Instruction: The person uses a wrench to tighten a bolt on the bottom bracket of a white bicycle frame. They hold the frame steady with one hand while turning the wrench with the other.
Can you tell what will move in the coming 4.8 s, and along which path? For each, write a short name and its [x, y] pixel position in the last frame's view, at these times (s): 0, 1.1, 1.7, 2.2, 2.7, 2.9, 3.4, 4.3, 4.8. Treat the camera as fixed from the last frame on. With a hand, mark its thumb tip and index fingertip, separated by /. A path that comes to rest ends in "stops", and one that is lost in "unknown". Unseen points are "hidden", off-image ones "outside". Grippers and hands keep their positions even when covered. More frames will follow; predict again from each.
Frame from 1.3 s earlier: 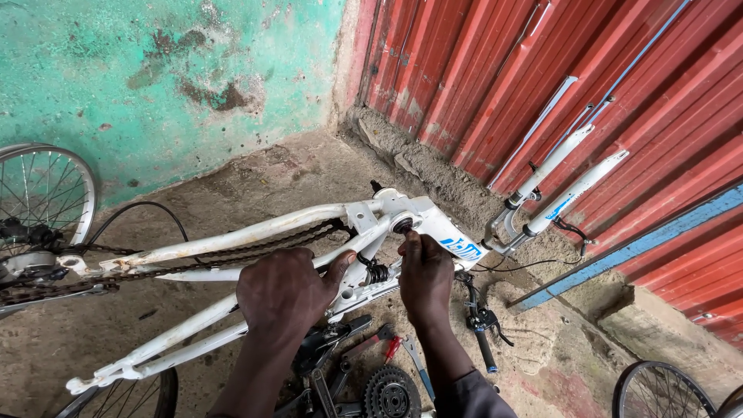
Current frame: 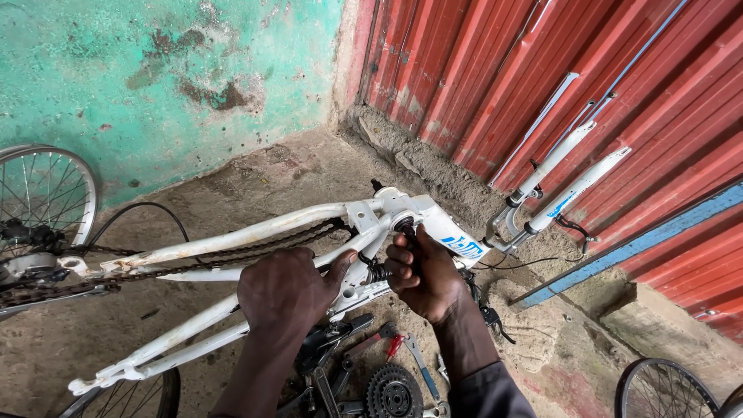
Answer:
left hand: [345, 257]/[303, 276] [342, 257]/[301, 272] [347, 257]/[291, 291] stops
right hand: [423, 225]/[407, 241] [415, 226]/[403, 256] [406, 234]/[403, 256] [409, 232]/[416, 247] [421, 232]/[421, 246] [409, 228]/[411, 255] [421, 232]/[422, 247] [410, 230]/[409, 251] [418, 228]/[400, 251]

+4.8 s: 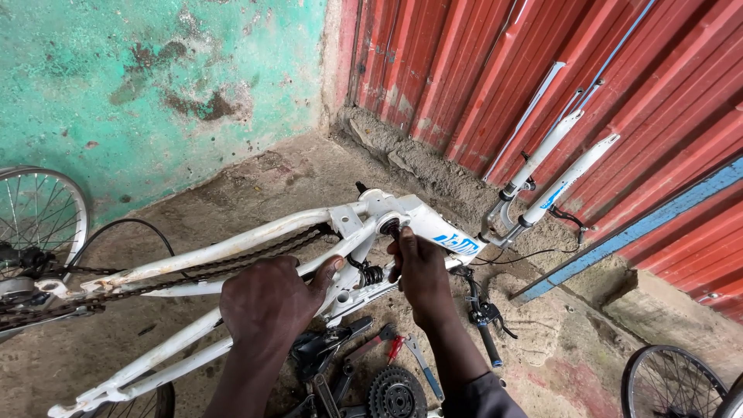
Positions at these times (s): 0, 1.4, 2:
left hand: [335, 263]/[277, 302] [333, 262]/[289, 278] [331, 256]/[287, 274]

